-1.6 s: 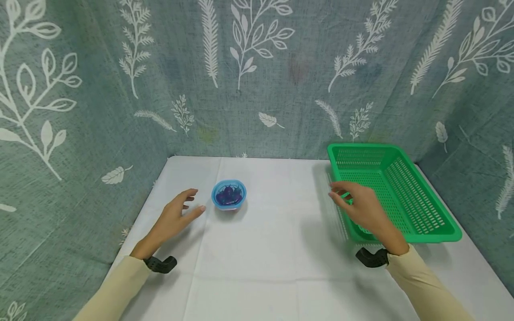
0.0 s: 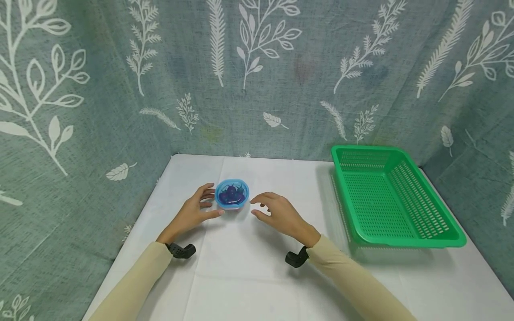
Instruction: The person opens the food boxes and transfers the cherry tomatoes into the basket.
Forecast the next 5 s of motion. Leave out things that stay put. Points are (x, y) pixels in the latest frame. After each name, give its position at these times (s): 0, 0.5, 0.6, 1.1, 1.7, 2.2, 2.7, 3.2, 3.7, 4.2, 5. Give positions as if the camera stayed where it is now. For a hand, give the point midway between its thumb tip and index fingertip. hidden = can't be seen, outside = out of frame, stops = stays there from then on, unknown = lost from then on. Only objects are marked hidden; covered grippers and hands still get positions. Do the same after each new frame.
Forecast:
right hand: (242, 208) (230, 209) (229, 209) (228, 207) (230, 206) (229, 205) (229, 205) (227, 204) (229, 206) (237, 204) (231, 208)

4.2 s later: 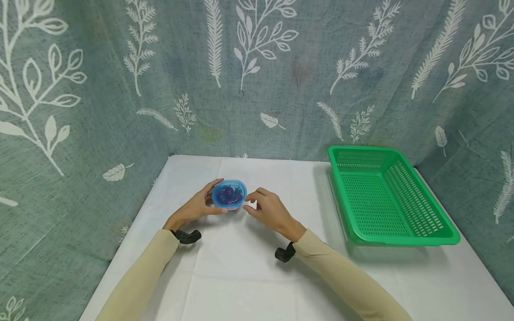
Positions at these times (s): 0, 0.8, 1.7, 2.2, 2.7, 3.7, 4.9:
blue plastic lid: (229, 193) (229, 193) (230, 194) (237, 186) (261, 178) (282, 184) (283, 187)
right hand: (235, 205) (229, 209) (228, 206) (236, 200) (259, 191) (278, 194) (266, 189)

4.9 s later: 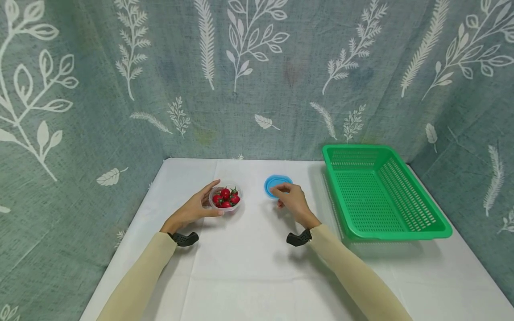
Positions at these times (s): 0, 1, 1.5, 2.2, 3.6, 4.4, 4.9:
round red cherry tomato: (235, 200) (235, 200) (235, 200) (234, 199) (233, 196) (256, 178) (280, 166)
right hand: (261, 189) (227, 195) (222, 197) (219, 202) (219, 198) (242, 179) (266, 169)

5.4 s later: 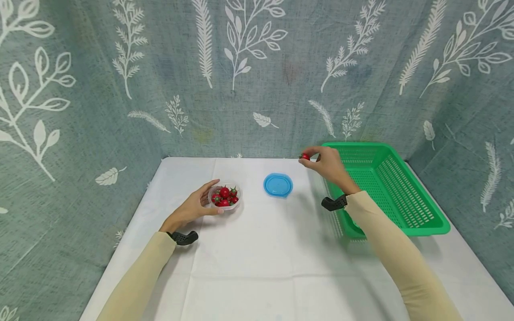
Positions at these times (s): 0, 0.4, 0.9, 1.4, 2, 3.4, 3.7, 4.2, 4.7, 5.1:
round red cherry tomato: (305, 157) (323, 156) (341, 158) (353, 163) (353, 170) (347, 174) stops
right hand: (291, 160) (309, 158) (327, 158) (337, 164) (341, 166) (292, 162) (278, 162) (258, 171) (236, 184) (223, 194)

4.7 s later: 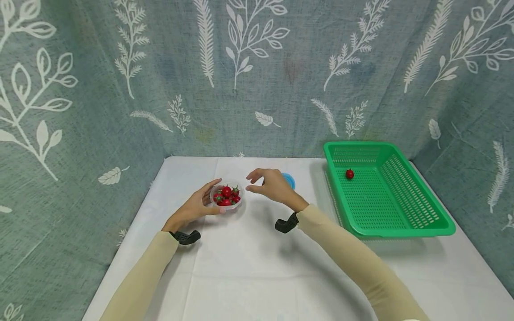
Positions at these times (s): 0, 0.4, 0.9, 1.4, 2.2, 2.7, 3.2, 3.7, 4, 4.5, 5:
oval red cherry tomato: (226, 203) (226, 203) (226, 203) (223, 203) (222, 202) (222, 201) (227, 197) (237, 186) (250, 179) (276, 168) (305, 161)
right hand: (238, 184) (224, 194) (218, 203) (214, 204) (214, 203) (213, 203) (217, 198) (227, 186) (241, 179) (266, 168) (294, 162)

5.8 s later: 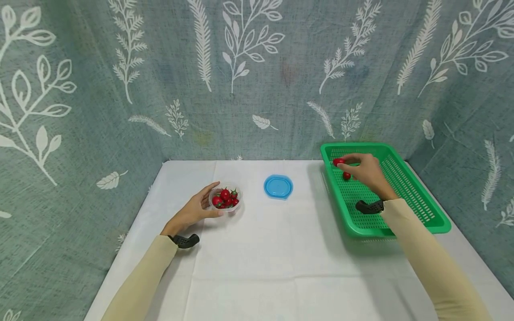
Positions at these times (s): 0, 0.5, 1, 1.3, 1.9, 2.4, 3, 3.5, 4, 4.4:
oval red cherry tomato: (338, 162) (350, 169) (346, 190) stops
right hand: (328, 163) (339, 169) (343, 170) (338, 166) (302, 161) (277, 167) (251, 179) (230, 190) (219, 195) (217, 196)

